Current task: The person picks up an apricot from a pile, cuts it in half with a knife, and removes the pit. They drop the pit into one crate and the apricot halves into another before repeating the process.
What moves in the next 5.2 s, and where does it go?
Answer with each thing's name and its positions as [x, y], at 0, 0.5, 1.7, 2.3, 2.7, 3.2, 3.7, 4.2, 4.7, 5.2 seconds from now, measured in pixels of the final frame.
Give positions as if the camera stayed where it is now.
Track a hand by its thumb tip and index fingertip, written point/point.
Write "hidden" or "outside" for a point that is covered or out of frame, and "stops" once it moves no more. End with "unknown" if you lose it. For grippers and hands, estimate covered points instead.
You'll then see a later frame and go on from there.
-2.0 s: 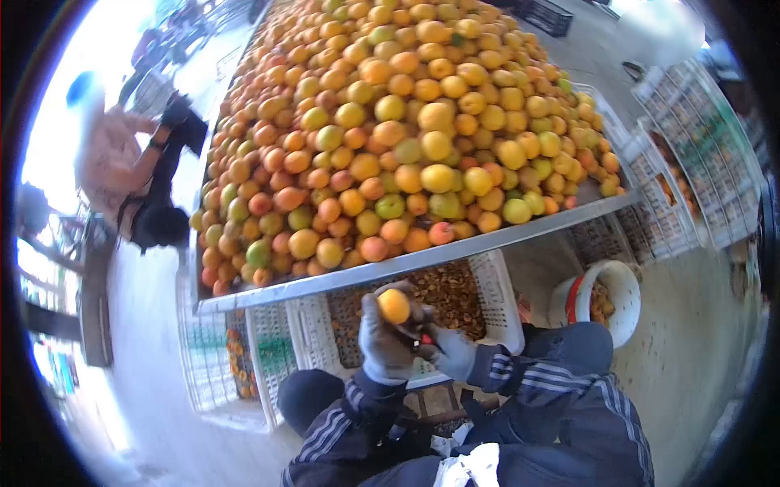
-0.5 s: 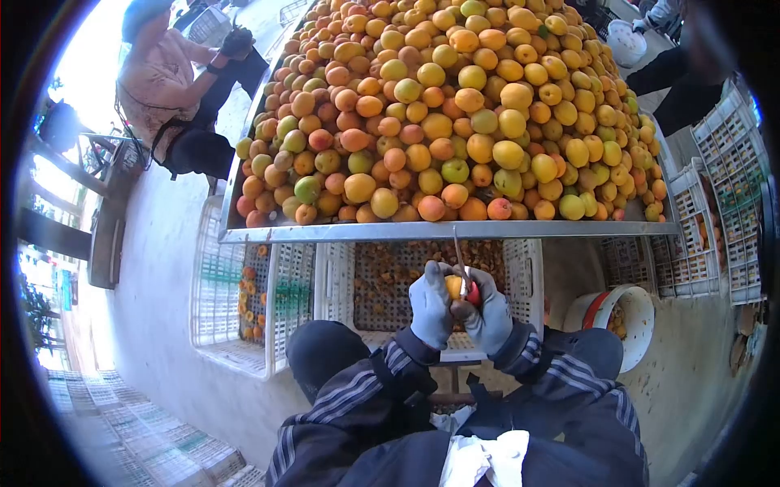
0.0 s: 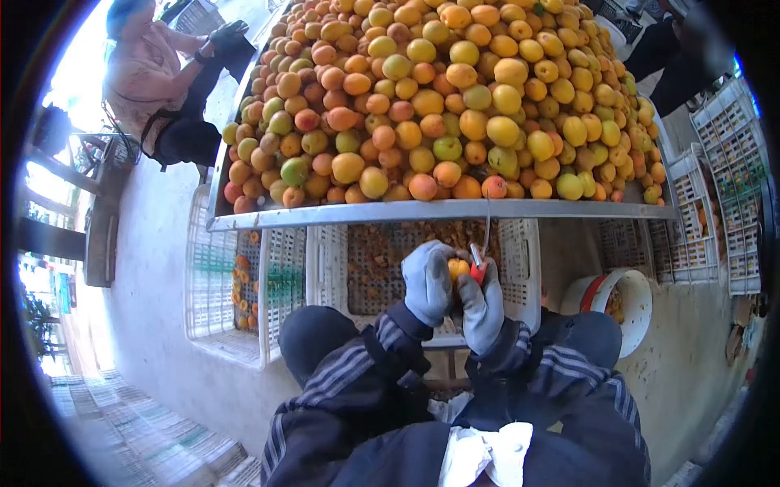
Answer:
red-handled curved knife: [479, 257] [463, 275] [502, 234] [476, 260] [465, 251] [527, 250] [486, 257] [537, 284] [540, 264] [536, 242]
yellow-orange apricot: [458, 269] hidden [466, 271] [444, 268] [448, 268] [450, 274] [445, 268] [459, 285] [459, 278] [456, 283]
left hand: [446, 257]/[453, 261] [451, 246]/[460, 265] [419, 236]/[455, 254] [409, 247]/[451, 244] [419, 250]/[455, 253] [429, 241]/[463, 248] [418, 243]/[443, 240] [434, 254]/[453, 252] [426, 254]/[449, 252] [431, 259]/[451, 259]
right hand: [463, 278]/[462, 263] [461, 287]/[465, 260] [508, 251]/[474, 256] [465, 269]/[456, 256] [452, 282]/[453, 270] [503, 258]/[500, 248] [459, 277]/[461, 258] [507, 279]/[491, 290] [504, 265]/[487, 259] [516, 234]/[491, 260]

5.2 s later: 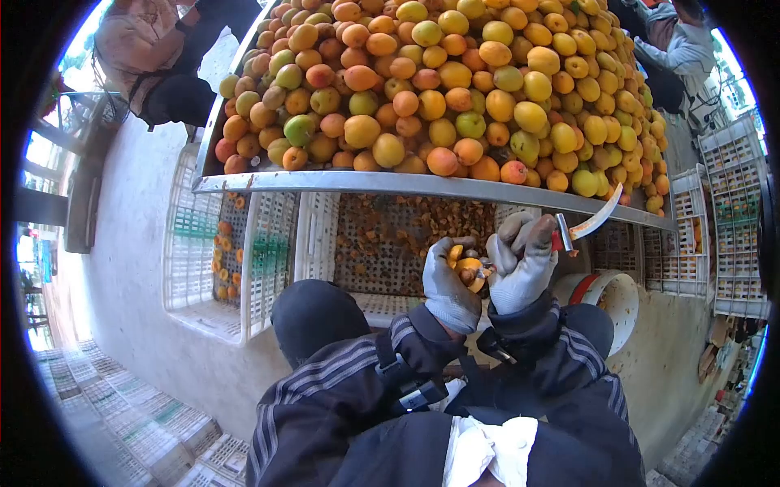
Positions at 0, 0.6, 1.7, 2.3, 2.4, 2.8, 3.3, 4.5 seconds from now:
red-handled curved knife: [569, 234] [564, 238] [475, 251] [542, 173] [519, 158] [520, 204] [465, 276] [458, 276]
yellow-orange apricot: [468, 268] [467, 266] [462, 257] [238, 223] [208, 235] hidden hidden hidden
red-blushed orange apricot: [513, 172] [513, 172] [513, 172] [513, 172] [513, 173] [496, 210] [436, 230] [445, 243]
left hand: [443, 240]/[466, 241] [449, 242]/[471, 244] [452, 241]/[464, 237] [225, 234]/[240, 209] [204, 242]/[217, 212] [403, 201]/[436, 197] [394, 207]/[450, 209] [409, 227]/[451, 223]
right hand: [552, 224]/[519, 247] [553, 228]/[519, 254] [471, 271]/[479, 252] [527, 192]/[543, 178] [512, 183]/[532, 165] [499, 224]/[514, 191] [459, 291]/[470, 270] [447, 293]/[448, 280]

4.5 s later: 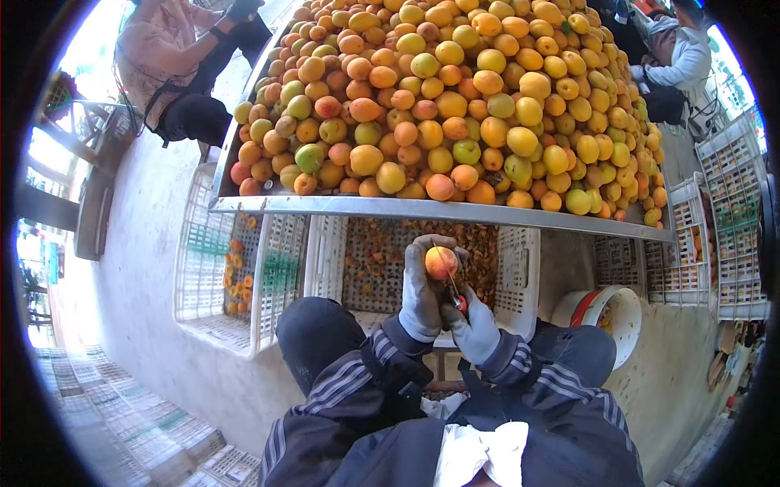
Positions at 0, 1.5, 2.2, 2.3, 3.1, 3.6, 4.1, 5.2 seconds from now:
red-handled curved knife: [455, 292] [458, 277] [459, 277] [459, 280] [467, 273] [472, 279] [461, 283] [468, 278]
red-blushed orange apricot: [441, 262] [449, 249] [445, 246] [446, 249] [451, 237] [452, 244] [445, 251] [447, 250]
left hand: [407, 247]/[446, 244] [431, 239]/[450, 225] [428, 233]/[450, 235] [424, 233]/[449, 239] [439, 238]/[452, 230] [451, 243]/[460, 231] [424, 239]/[457, 243] [427, 243]/[449, 239]
right hand: [443, 308]/[446, 296] [449, 291]/[449, 272] [450, 290]/[447, 275] [449, 292]/[449, 279] [454, 287]/[456, 287] [461, 289]/[457, 303] [448, 295]/[448, 286] [463, 297]/[464, 298]

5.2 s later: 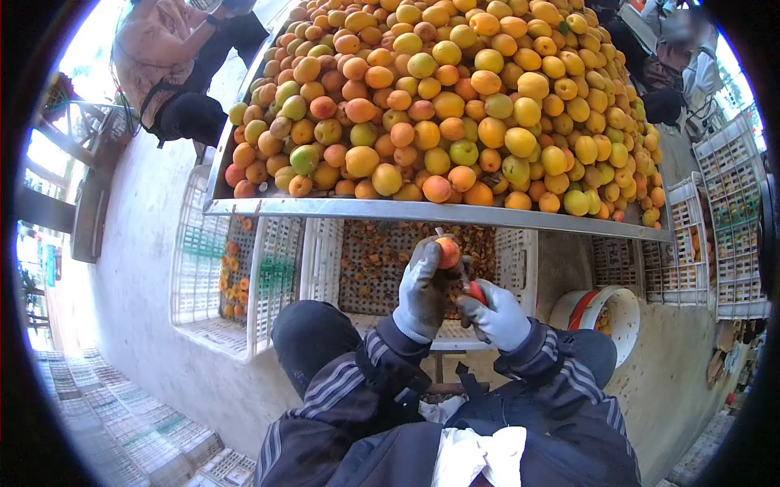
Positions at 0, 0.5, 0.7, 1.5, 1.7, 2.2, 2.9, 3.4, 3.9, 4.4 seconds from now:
red-handled curved knife: [466, 281] [599, 286] [584, 295] [544, 255] [497, 261] [472, 279] [456, 297] [463, 302] stops
red-blushed orange apricot: [445, 252] [485, 287] [483, 288] [469, 271] [464, 269] [439, 255] [440, 278] [448, 286] [447, 293] [443, 291]
left hand: [424, 246]/[446, 242] [470, 275]/[493, 274] [468, 280]/[488, 277] [455, 272]/[472, 249] [455, 271]/[465, 246] [427, 252]/[448, 237] [421, 251]/[449, 270] [431, 261]/[446, 275] [431, 271]/[440, 286] [436, 265]/[456, 282]
right hand: [461, 300]/[463, 301] [578, 283]/[545, 283] [559, 292]/[531, 289] [523, 261]/[516, 264] [473, 282]/[487, 272] [465, 299]/[474, 278] [458, 314]/[470, 293] [465, 316]/[477, 295] [471, 314]/[482, 298] [467, 324]/[479, 304]

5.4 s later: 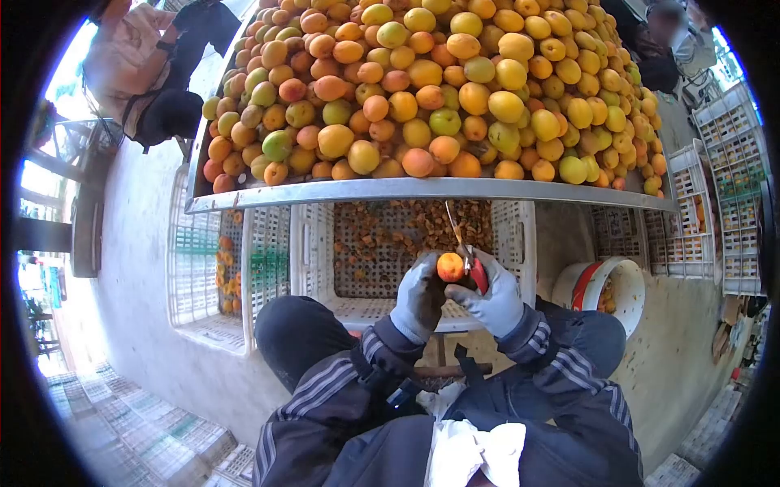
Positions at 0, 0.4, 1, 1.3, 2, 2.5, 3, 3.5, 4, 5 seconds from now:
red-handled curved knife: [468, 257] [453, 275] [464, 258] [476, 262] [471, 303] [483, 255] [460, 266] [440, 294] [448, 282] [445, 276]
red-blushed orange apricot: [450, 267] [450, 269] [451, 272] [455, 273] [449, 300] [457, 279] [425, 265] [417, 262] [427, 251] [428, 245]
left hand: [430, 256]/[450, 255] [452, 276]/[453, 269] [440, 251]/[448, 261] [452, 260]/[445, 273] [464, 301]/[460, 274] [440, 257]/[471, 266] [396, 246]/[434, 244] [375, 241]/[419, 244] [388, 238]/[439, 239] [402, 231]/[435, 228]
right hand: [449, 290]/[465, 257] [460, 300]/[462, 261] [446, 287]/[450, 275] [460, 281]/[458, 269] [450, 325]/[455, 283] [459, 293]/[459, 270] [465, 288]/[461, 275] [445, 313]/[448, 311] [451, 296]/[442, 298] [448, 290]/[444, 284]

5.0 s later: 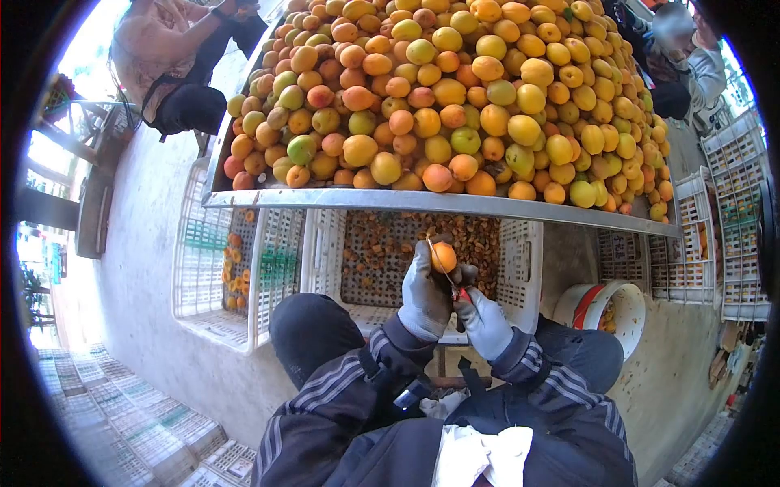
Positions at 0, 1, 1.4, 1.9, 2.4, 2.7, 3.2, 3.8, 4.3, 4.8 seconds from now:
red-handled curved knife: [456, 289] [466, 281] [464, 285] [452, 294] [479, 267] [474, 273] [473, 286] [447, 307] [486, 270] [487, 284]
red-blushed orange apricot: [442, 257] [452, 252] [454, 257] [437, 256] [469, 278] [468, 285] hidden hidden hidden [466, 307]
left hand: [419, 242]/[450, 241] [448, 248]/[451, 230] [435, 243]/[463, 243] [411, 241]/[448, 245] [455, 269]/[472, 272] [465, 275]/[466, 282] [470, 287]/[473, 289] [436, 288]/[462, 297] [464, 274]/[456, 292] [463, 286]/[462, 306]
right hand: [459, 301]/[454, 296] [475, 291]/[454, 313] [462, 300]/[448, 300] [452, 311]/[449, 309] [466, 290]/[472, 268] [463, 304]/[474, 266] [465, 303]/[471, 282] [448, 325]/[451, 304] [472, 284]/[470, 283] [486, 298]/[476, 301]

